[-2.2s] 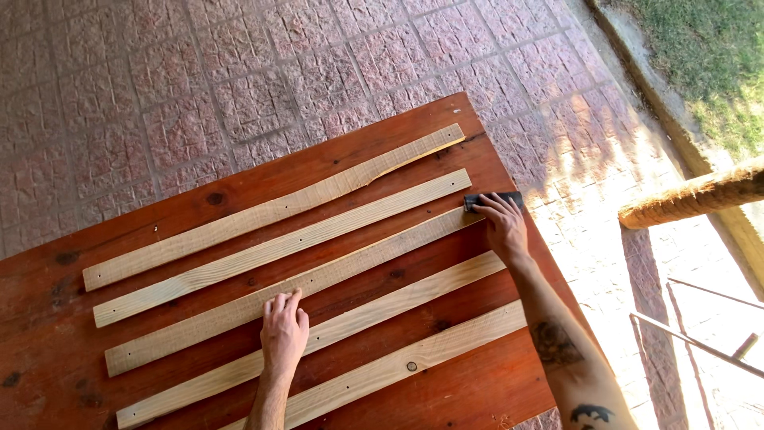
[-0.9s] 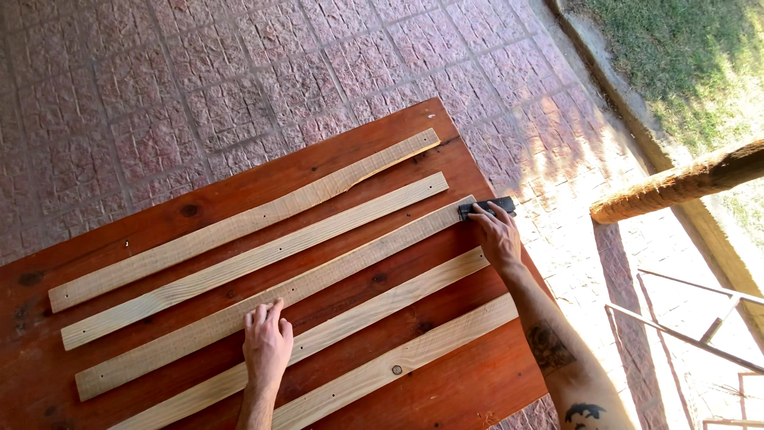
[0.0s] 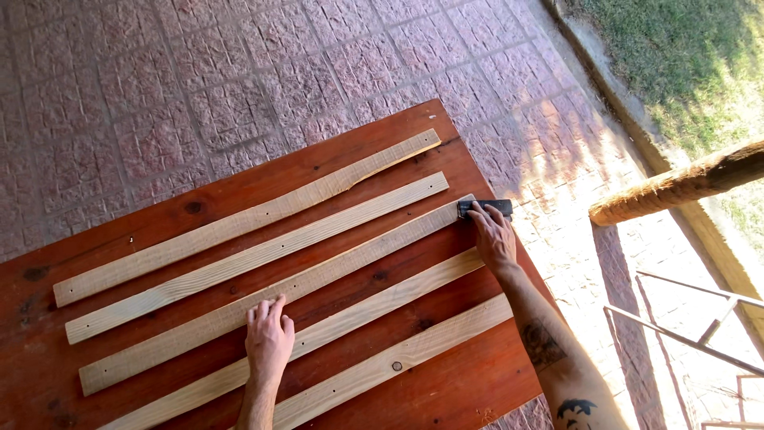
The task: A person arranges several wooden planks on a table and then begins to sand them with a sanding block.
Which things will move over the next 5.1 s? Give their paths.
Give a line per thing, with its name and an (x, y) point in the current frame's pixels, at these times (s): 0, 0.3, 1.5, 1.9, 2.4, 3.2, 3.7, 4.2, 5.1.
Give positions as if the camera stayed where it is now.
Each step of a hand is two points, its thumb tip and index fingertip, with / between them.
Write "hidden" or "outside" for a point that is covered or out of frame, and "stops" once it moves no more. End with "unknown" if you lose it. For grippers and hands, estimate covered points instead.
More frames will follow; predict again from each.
dark folded sandpaper sanding block: (485, 208) (480, 205) (263, 386) (143, 421) (116, 422) (120, 422) (114, 424) (137, 412) (175, 405)
left hand: (283, 317)/(281, 297) (284, 317)/(281, 296) outside/(146, 424) outside/(88, 425) outside/(76, 427) outside/(68, 425) outside outside outside
right hand: (480, 223)/(471, 210) (474, 224)/(466, 213) (268, 404)/(251, 405) outside outside outside outside outside/(114, 424) outside/(153, 421)

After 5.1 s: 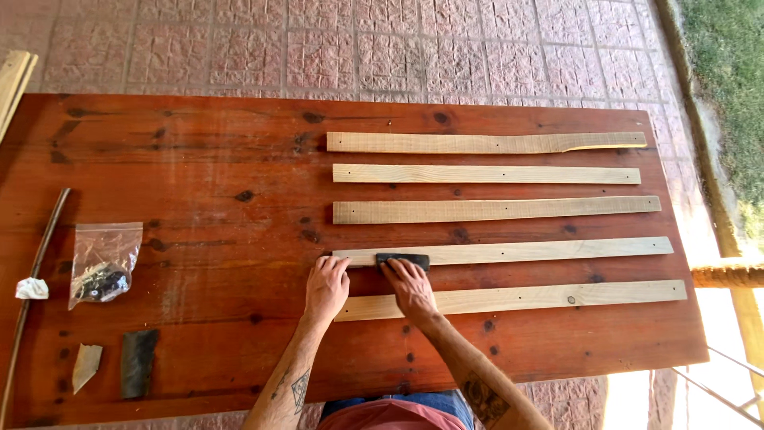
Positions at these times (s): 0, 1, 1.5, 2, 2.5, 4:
dark folded sandpaper sanding block: (402, 262) (410, 253) (446, 256) (442, 261) (432, 259) (472, 257)
left hand: (343, 275)/(350, 263) (356, 282)/(361, 266) (356, 281)/(361, 266) (357, 281)/(363, 265) (383, 286)/(382, 266) (422, 282)/(423, 267)
right hand: (396, 284)/(382, 266) (398, 269)/(387, 257) (436, 269)/(425, 256) (435, 278)/(421, 269) (418, 284)/(411, 262) (469, 281)/(454, 265)

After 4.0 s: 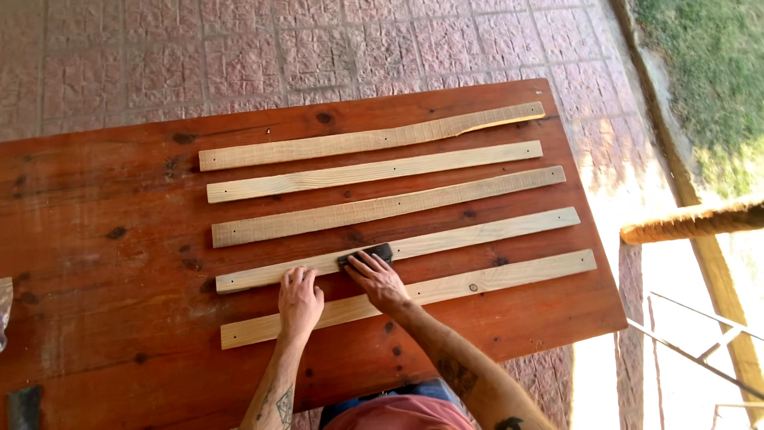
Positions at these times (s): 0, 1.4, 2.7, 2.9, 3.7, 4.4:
dark folded sandpaper sanding block: (364, 257) (415, 245) (429, 242) (453, 240) (469, 231) (485, 229)
left hand: (315, 291)/(315, 274) (368, 274)/(372, 247) (385, 271)/(387, 252) (392, 274)/(392, 253) (417, 268)/(417, 251) (413, 272)/(414, 251)
right hand: (363, 282)/(345, 268) (411, 263)/(395, 259) (426, 263)/(410, 254) (454, 260)/(436, 252) (465, 248)/(449, 240) (479, 242)/(465, 233)

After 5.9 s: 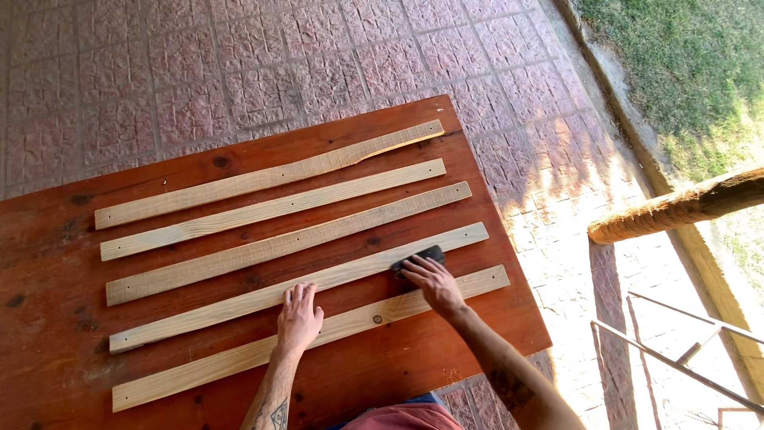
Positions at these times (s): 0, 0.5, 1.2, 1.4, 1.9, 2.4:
dark folded sandpaper sanding block: (418, 260) (435, 245) (465, 243) (492, 231) (499, 233) (476, 251)
left hand: (318, 311)/(316, 289) (322, 305)/(313, 286) (325, 303)/(314, 287) (326, 303)/(316, 285) (324, 301)/(314, 284) (307, 296)/(306, 272)
right hand: (421, 280)/(401, 271) (435, 261)/(418, 250) (474, 263)/(447, 247) (488, 240)/(472, 229) (495, 244)/(479, 229) (489, 268)/(471, 249)

